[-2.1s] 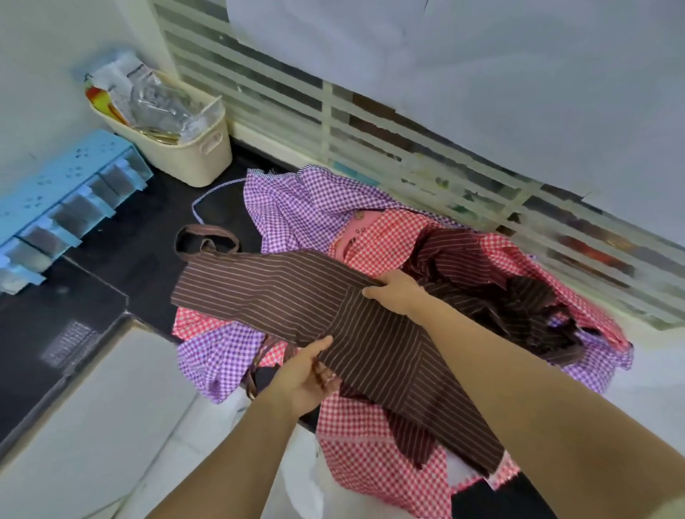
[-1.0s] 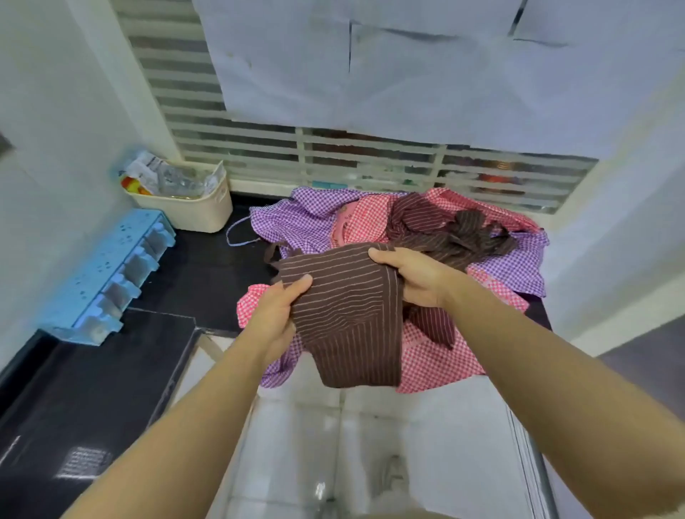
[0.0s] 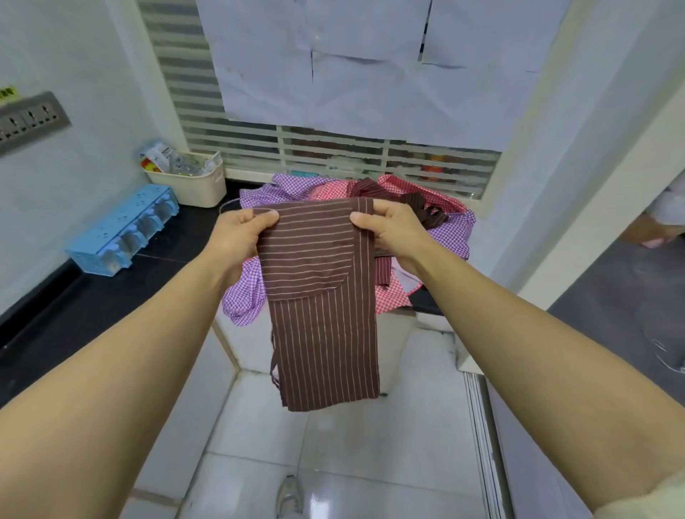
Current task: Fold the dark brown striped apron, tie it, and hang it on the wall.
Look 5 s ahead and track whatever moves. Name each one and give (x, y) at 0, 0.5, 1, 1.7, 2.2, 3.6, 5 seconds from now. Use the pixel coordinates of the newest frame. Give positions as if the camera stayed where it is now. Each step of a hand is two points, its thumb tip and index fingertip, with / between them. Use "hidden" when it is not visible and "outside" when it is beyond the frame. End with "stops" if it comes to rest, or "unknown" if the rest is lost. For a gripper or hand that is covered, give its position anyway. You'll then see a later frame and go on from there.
dark brown striped apron: (321, 294) (304, 286) (292, 300) (338, 301) (348, 265) (347, 231) (346, 229)
left hand: (278, 214)/(286, 219) (246, 242)/(244, 223) (232, 243)/(255, 221) (302, 257)/(303, 262) (317, 209)/(321, 207) (317, 215)/(313, 207) (347, 263)/(359, 262)
right hand: (353, 217)/(345, 210) (327, 247)/(317, 243) (324, 243)/(330, 254) (373, 238)/(372, 238) (382, 240)/(371, 241) (375, 216)/(380, 216) (354, 288)/(353, 288)

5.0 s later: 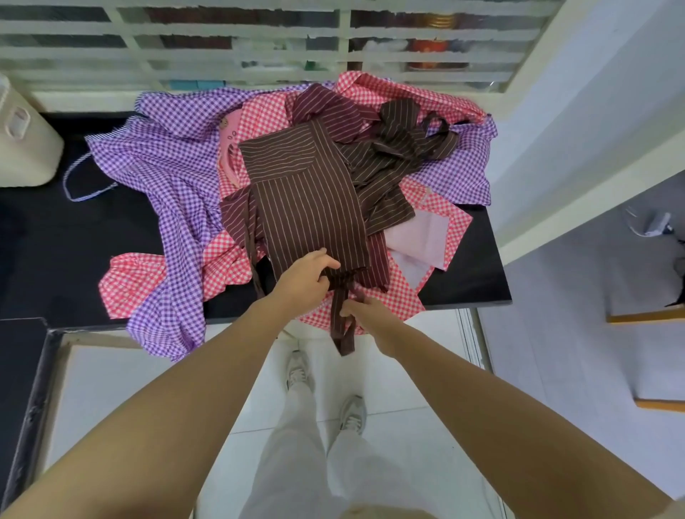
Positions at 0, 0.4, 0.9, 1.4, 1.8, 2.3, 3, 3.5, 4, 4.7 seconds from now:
dark brown striped apron: (305, 209) (308, 210) (303, 209) (303, 210) (307, 215) (304, 202) (299, 163) (295, 163) (295, 170) (298, 170)
left hand: (321, 273)/(339, 261) (326, 289)/(339, 265) (287, 201)/(293, 210) (296, 271)/(295, 298) (295, 260)/(286, 265) (343, 283)/(320, 220) (318, 185)/(314, 193) (279, 162)/(276, 167) (272, 185)/(267, 194) (272, 159)/(265, 166)
right hand: (342, 312)/(338, 311) (338, 288)/(329, 294) (321, 161)/(312, 177) (348, 242)/(367, 238) (335, 239)/(353, 242) (338, 237)/(338, 237) (320, 205)/(324, 193) (314, 140)/(317, 154) (312, 140)/(334, 141) (312, 151)/(336, 160)

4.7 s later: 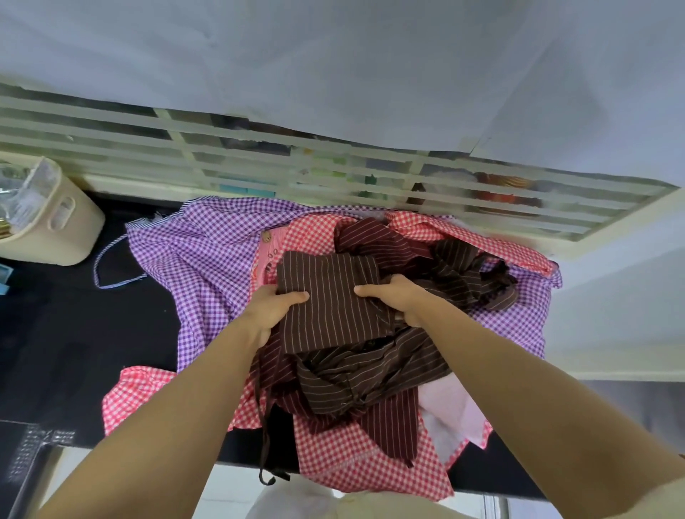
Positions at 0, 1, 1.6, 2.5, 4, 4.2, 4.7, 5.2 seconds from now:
dark brown striped apron: (334, 302) (334, 316) (329, 297) (329, 287) (324, 396) (301, 410) (250, 488) outside
left hand: (308, 294)/(300, 291) (334, 372)/(335, 333) (310, 312)/(303, 295) (293, 266)/(281, 279) (340, 383)/(337, 364) (321, 403)/(318, 380) (263, 514)/(277, 475) outside/(294, 507)
right hand: (352, 287)/(376, 286) (353, 303)/(354, 285) (355, 296)/(360, 297) (333, 276)/(343, 280) (366, 255)/(368, 276) (423, 249)/(428, 269) (434, 377)/(442, 360) (373, 467)/(367, 501)

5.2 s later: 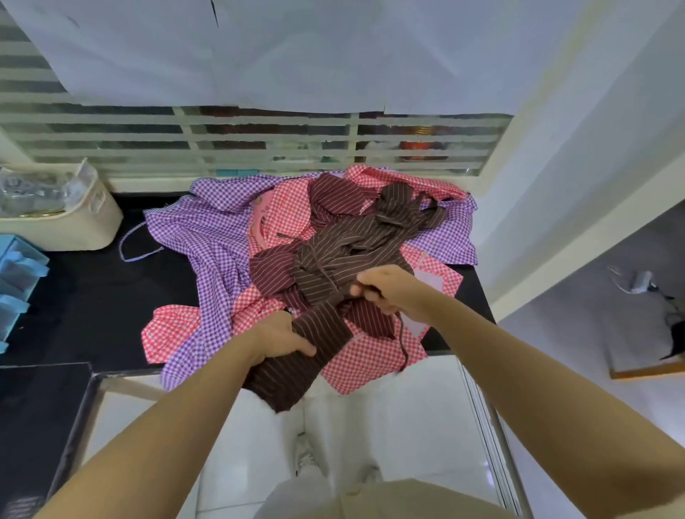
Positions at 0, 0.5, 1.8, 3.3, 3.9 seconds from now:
dark brown striped apron: (300, 356) (339, 328) (409, 296) (391, 304) (363, 256)
left hand: (316, 354)/(311, 344) (352, 314)/(342, 306) (369, 298)/(385, 299) (385, 277)/(380, 294) (360, 225)/(358, 243)
right hand: (357, 280)/(357, 298) (358, 317)/(363, 322) (423, 289)/(421, 293) (401, 312)/(403, 314) (373, 276)/(383, 283)

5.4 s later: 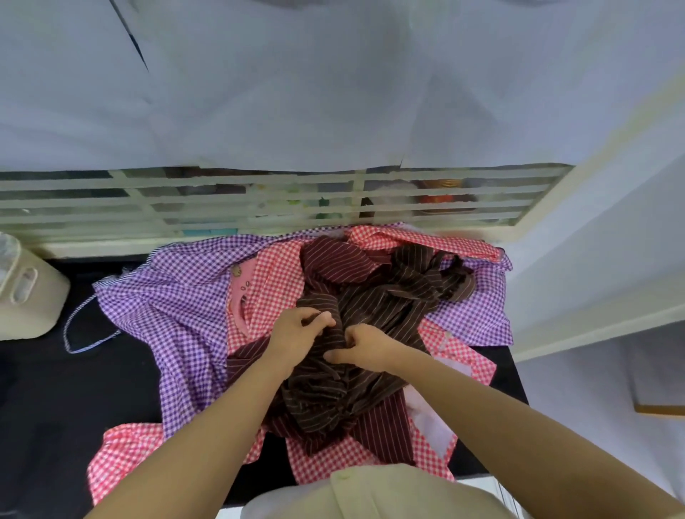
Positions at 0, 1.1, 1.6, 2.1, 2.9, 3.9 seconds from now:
dark brown striped apron: (319, 348) (322, 343) (322, 343) (320, 341) (323, 331) (326, 333)
left hand: (328, 312)/(335, 322) (332, 309)/(341, 314) (334, 310)/(342, 308) (333, 313)/(334, 308) (322, 319)/(317, 326) (334, 306)/(336, 306)
right hand: (323, 354)/(347, 355) (347, 326)/(348, 329) (330, 327)/(341, 315) (329, 326)/(332, 324) (355, 316)/(359, 327) (336, 314)/(332, 305)

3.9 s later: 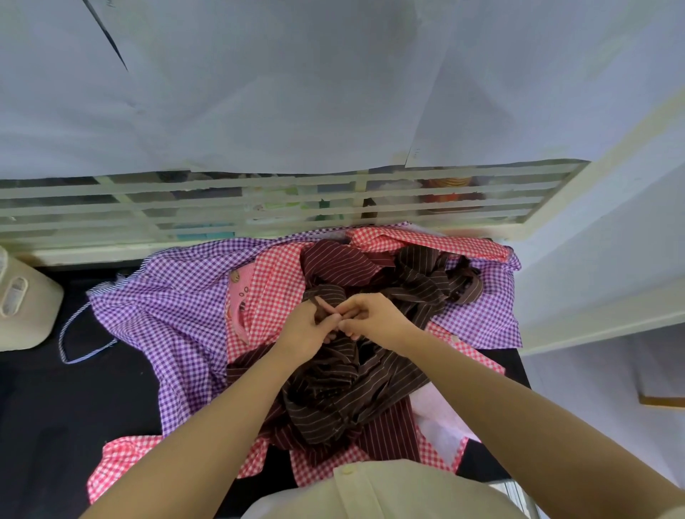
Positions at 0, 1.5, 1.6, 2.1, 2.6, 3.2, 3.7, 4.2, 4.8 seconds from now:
dark brown striped apron: (329, 342) (324, 340) (324, 340) (322, 335) (318, 335) (270, 301) (93, 344) outside hidden
left hand: (337, 314)/(339, 315) (327, 326)/(322, 329) (325, 324)/(321, 327) (342, 322)/(336, 319) (307, 320)/(313, 311) (257, 341)/(243, 312) (95, 389)/(56, 382) outside unknown
right hand: (339, 323)/(335, 313) (360, 320)/(355, 319) (358, 319)/(355, 321) (356, 313)/(352, 318) (359, 333)/(334, 305) (291, 314)/(294, 297) (149, 339)/(93, 303) outside unknown

